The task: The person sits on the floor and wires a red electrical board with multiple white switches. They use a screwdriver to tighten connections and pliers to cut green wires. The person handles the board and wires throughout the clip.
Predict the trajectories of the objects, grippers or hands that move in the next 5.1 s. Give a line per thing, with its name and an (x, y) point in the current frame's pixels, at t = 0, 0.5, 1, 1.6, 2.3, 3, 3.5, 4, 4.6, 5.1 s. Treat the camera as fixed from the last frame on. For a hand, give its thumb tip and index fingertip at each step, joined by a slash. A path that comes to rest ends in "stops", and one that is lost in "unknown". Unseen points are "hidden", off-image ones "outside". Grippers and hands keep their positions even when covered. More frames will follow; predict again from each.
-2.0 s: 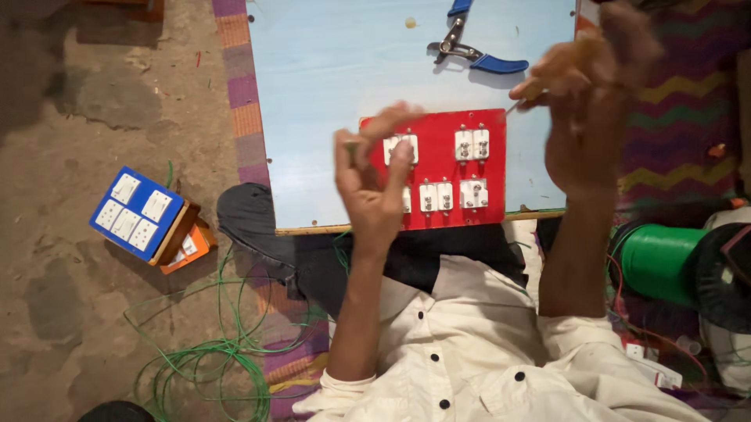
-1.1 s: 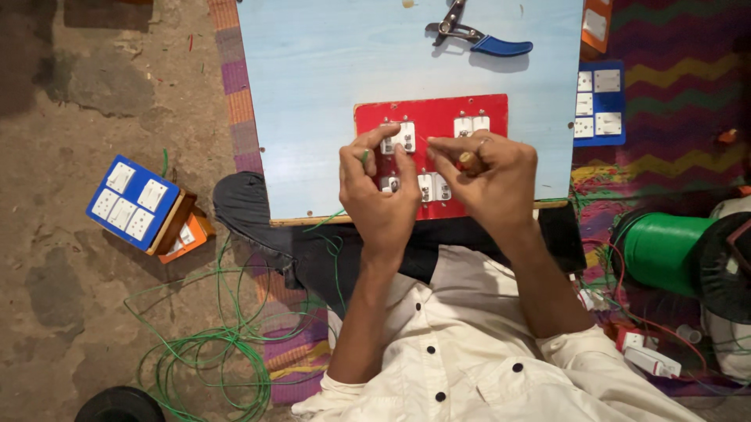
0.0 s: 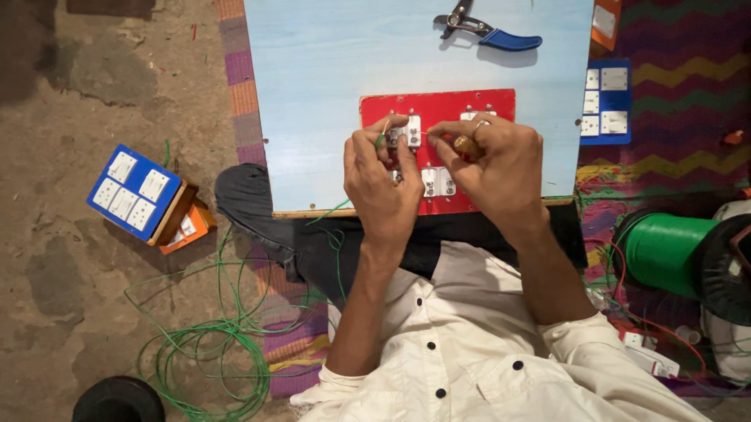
yellow-handled screwdriver: (464, 145) (466, 152) (443, 146) (423, 114) (401, 115) (400, 113) (399, 112) (400, 118) (529, 119) (509, 123)
green wire: (380, 140) (394, 126) (386, 130) (367, 136) (356, 131) (359, 135) (364, 132) (362, 131) (463, 126) (454, 133)
left hand: (403, 139)/(394, 131) (396, 146)/(392, 121) (399, 139)/(392, 122) (407, 132)/(377, 126) (391, 123)/(374, 134) (389, 122)/(373, 124) (393, 124)/(376, 127) (393, 127)/(373, 131) (447, 161)/(461, 118) (451, 166)/(458, 124)
right hand: (431, 141)/(435, 124) (430, 146)/(433, 130) (437, 143)/(424, 127) (426, 115)/(438, 86) (414, 117)/(384, 108) (402, 106)/(390, 93) (392, 113)/(382, 100) (388, 121)/(394, 94) (553, 126)/(560, 97) (533, 134)/(548, 108)

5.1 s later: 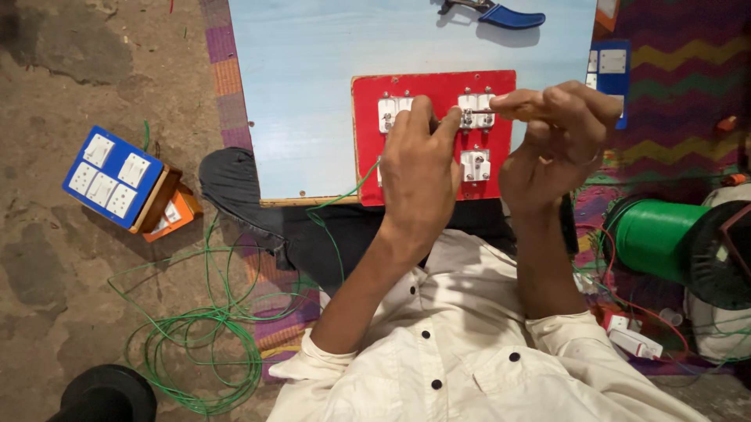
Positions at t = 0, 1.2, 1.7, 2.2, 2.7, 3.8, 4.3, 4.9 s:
yellow-handled screwdriver: (512, 109) (522, 110) (518, 116) (512, 104) (507, 106) hidden (436, 52) (436, 52)
blue-handled wire cutter pliers: (483, 9) (483, 9) (483, 9) (483, 9) (483, 9) (483, 9) (517, 86) (547, 155)
green wire: (452, 120) (373, 178) (368, 178) (369, 177) (368, 179) (463, 144) (460, 142) (465, 132)
left hand: (448, 155)/(456, 110) (478, 123)/(474, 107) (474, 120)/(471, 106) (479, 117)/(473, 102) (480, 121)/(473, 105) (418, 184)/(418, 166) (421, 179)/(412, 168) (426, 182)/(417, 179)
right hand: (536, 121)/(553, 93) (550, 105)/(544, 84) (511, 116)/(532, 82) (510, 114)/(533, 84) (528, 101)/(542, 64) (465, 157)/(467, 125) (494, 27)/(520, 18) (584, 151)/(528, 154)

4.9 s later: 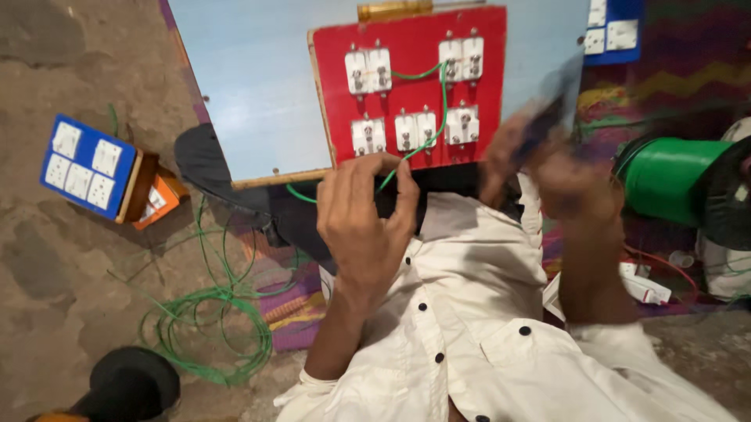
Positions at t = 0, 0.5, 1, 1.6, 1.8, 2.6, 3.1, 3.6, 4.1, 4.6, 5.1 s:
blue-handled wire cutter pliers: (542, 123) (448, 208) (458, 216) (517, 162) (520, 131) (504, 119) (512, 99) outside stops
green wire: (445, 100) (439, 97) (440, 83) (445, 82) (440, 85) (435, 58) (452, 55) (416, 67) (408, 52) (398, 61) (408, 54)
left hand: (403, 164)/(391, 162) (407, 189)/(400, 183) (434, 235)/(405, 221) (448, 114)/(435, 102) (481, 89)/(461, 75) (472, 77)/(425, 102) (481, 78)/(430, 99) (445, 69)/(432, 84) (441, 52)/(417, 82) (442, 60)/(431, 59) (453, 48)/(437, 60)
right hand: (590, 111)/(523, 117) (426, 224)/(428, 203) (446, 226)/(449, 192) (480, 166)/(519, 130) (489, 144)/(521, 85) (511, 124)/(490, 84) (509, 100)/(492, 56) outside (455, 19)/(433, 3) (488, 24)/(446, 8) outside

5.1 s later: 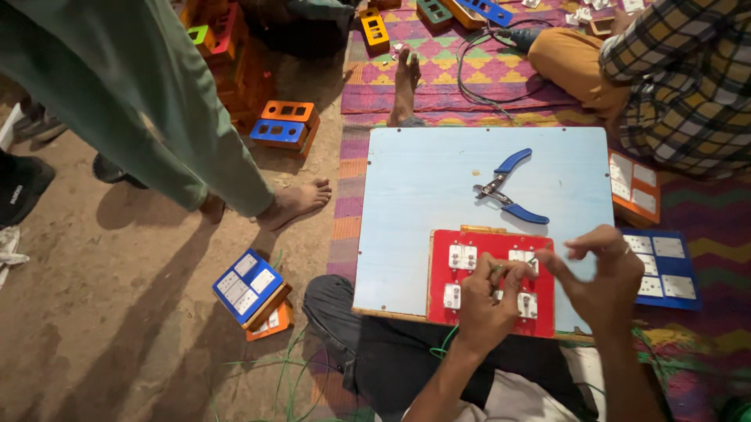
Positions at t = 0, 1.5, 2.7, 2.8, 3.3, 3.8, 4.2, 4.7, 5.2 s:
beige switch and socket box: hidden (223, 7) (109, 78) (150, 90) (495, 194) (512, 193) (512, 196) (510, 201) (508, 209)
green wire: (499, 272) (521, 271) hidden hidden hidden (520, 275) stops
left hand: (522, 265)/(514, 271) (550, 292)/(519, 281) (506, 279)/(499, 268) (507, 279)/(501, 274) (511, 276)/(501, 281) (511, 282)/(501, 296) (513, 287)/(517, 285) (517, 287)/(515, 292) (516, 290)/(508, 296)
right hand: (544, 252)/(570, 245) (536, 275)/(539, 257) (131, 129)/(164, 21) (174, 146)/(199, 30) (516, 223)/(578, 161) (554, 235)/(590, 171) (552, 233)/(583, 174) (553, 237)/(577, 174) (549, 251)/(583, 181)

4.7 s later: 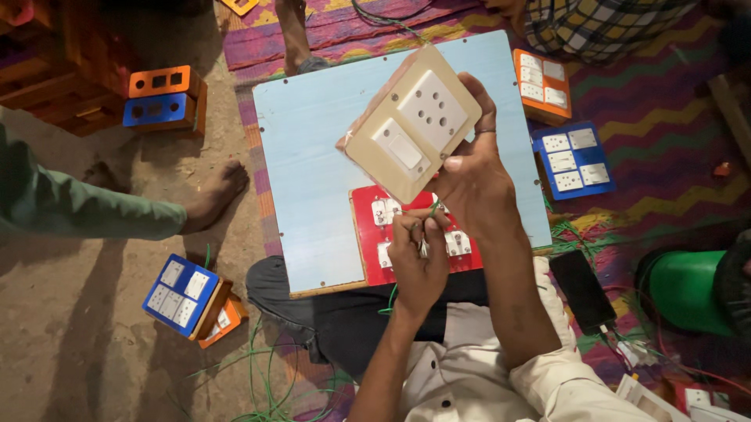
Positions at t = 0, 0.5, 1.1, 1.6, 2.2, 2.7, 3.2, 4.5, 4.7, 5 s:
yellow-handled screwdriver: (397, 176) (397, 176) (397, 176) (397, 176) (397, 176) hidden hidden (479, 187) (477, 190) (471, 188)
beige switch and socket box: (410, 123) (409, 133) (411, 120) (417, 113) (438, 123) (405, 212) (410, 209) (399, 203) (398, 201) (406, 197)
left hand: (433, 219)/(431, 225) (432, 221)/(426, 230) (433, 223)/(432, 219) (433, 223)/(431, 228) (426, 230)/(423, 211) (429, 231)/(385, 221) (420, 224)/(378, 214) (405, 216)/(380, 221) (404, 212)/(379, 217) (406, 205)/(369, 206)
right hand: (450, 163)/(465, 78) (451, 179)/(471, 86) (471, 131)/(437, 84) (464, 127)/(445, 86) (470, 137)/(482, 75) (429, 134)/(412, 124) (416, 185)/(409, 162) (484, 193)/(529, 204) (476, 194)/(488, 187) (446, 196)/(427, 176)

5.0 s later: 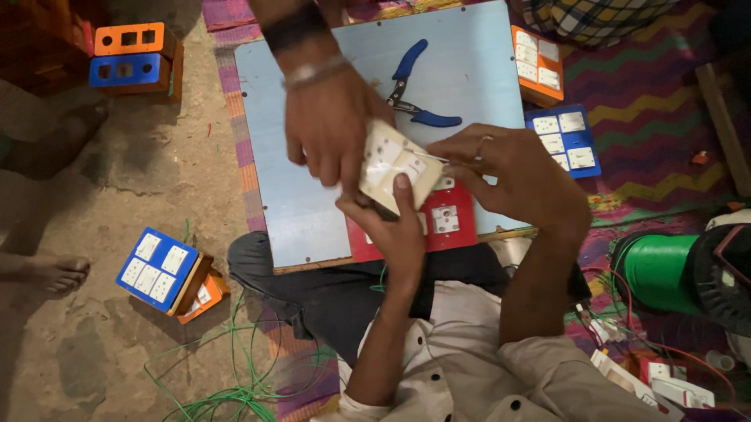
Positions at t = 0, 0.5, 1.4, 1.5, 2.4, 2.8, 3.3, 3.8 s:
yellow-handled screwdriver: (469, 159) (448, 118) (406, 152) stops
green wire: hidden (419, 174) (400, 199) (405, 205) (443, 201) (444, 197) (442, 189) (440, 189)
left hand: (399, 177)/(360, 177) (392, 185)/(380, 189) (436, 190)/(406, 201) (435, 190)/(409, 200) (474, 208)/(445, 197) (478, 210)/(442, 208) (460, 196)/(451, 200) (459, 195)/(448, 199)
right hand: (443, 167)/(424, 144) (440, 123)/(428, 100) (443, 171)/(420, 172) (443, 167)/(431, 172) (454, 202)/(470, 174) (484, 178)/(482, 169) (495, 163)/(483, 166) (482, 181)/(481, 169)

